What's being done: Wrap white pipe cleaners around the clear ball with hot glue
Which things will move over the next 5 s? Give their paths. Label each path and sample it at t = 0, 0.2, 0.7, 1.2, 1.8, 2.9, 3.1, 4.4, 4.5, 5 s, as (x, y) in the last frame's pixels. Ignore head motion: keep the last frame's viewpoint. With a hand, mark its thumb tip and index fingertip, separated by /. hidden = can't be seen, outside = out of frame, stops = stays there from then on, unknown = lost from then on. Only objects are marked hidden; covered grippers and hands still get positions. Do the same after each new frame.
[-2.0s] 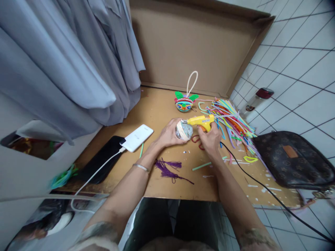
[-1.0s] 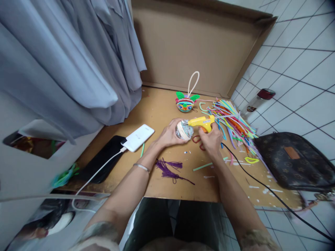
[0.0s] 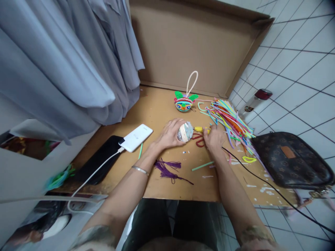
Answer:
yellow hot glue gun: (203, 130) (210, 132) (210, 132) (210, 132) (210, 132) (205, 130) (206, 131) (203, 121) stops
left hand: (184, 142)/(186, 122) (184, 142)/(187, 123) (184, 142)/(189, 124) (184, 142)/(189, 117) (185, 142)/(188, 125) (185, 140)/(180, 120) unknown
right hand: (203, 129)/(209, 130) (193, 129)/(196, 126) (191, 130)/(189, 132) (191, 130)/(189, 134) (190, 131)/(188, 136) (200, 132)/(211, 134) (204, 132)/(210, 134) (201, 127)/(207, 123) stops

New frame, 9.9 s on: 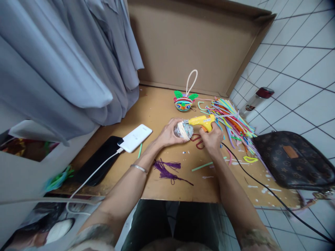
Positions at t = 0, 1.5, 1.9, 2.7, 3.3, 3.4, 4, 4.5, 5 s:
yellow hot glue gun: (203, 121) (203, 121) (205, 121) (208, 125) (205, 128) (209, 129) stops
right hand: (202, 128)/(205, 128) (202, 129)/(205, 128) (203, 127)/(207, 127) (204, 129)/(211, 128) (208, 127)/(207, 123) (204, 126)/(201, 120) (190, 129)/(185, 124) stops

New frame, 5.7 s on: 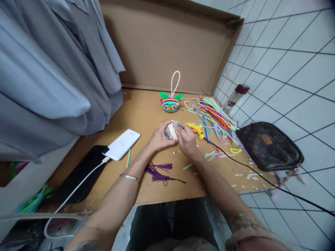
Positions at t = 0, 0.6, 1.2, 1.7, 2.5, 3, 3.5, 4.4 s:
long white pipe cleaner: hidden hidden hidden hidden (238, 79) (269, 47) (201, 139) (176, 169)
right hand: (177, 131)/(172, 127) (207, 99)/(203, 96) (228, 114)/(228, 114) (228, 112)/(228, 113) (240, 99)/(235, 101) (253, 81)/(245, 82) (184, 120)/(184, 120) (183, 129)/(178, 130)

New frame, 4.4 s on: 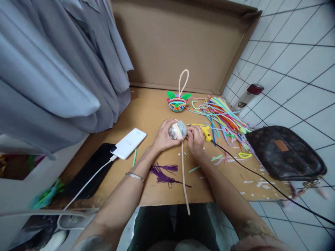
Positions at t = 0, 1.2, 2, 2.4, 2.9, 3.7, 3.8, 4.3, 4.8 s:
clear ball with white pipe cleaner band: (177, 130) (179, 135) (170, 124) (174, 128) (175, 128) stops
yellow hot glue gun: (206, 131) (206, 131) (206, 131) (200, 128) (206, 120) (194, 120) stops
left hand: (180, 139)/(177, 123) (181, 143)/(182, 126) (174, 131)/(165, 117) (178, 135)/(172, 119) (179, 136)/(175, 120) (180, 137)/(177, 120) stops
right hand: (190, 131)/(185, 132) (185, 131)/(179, 129) (194, 129)/(192, 129) (198, 130)/(207, 131) (204, 125)/(211, 124) (195, 125)/(200, 123) stops

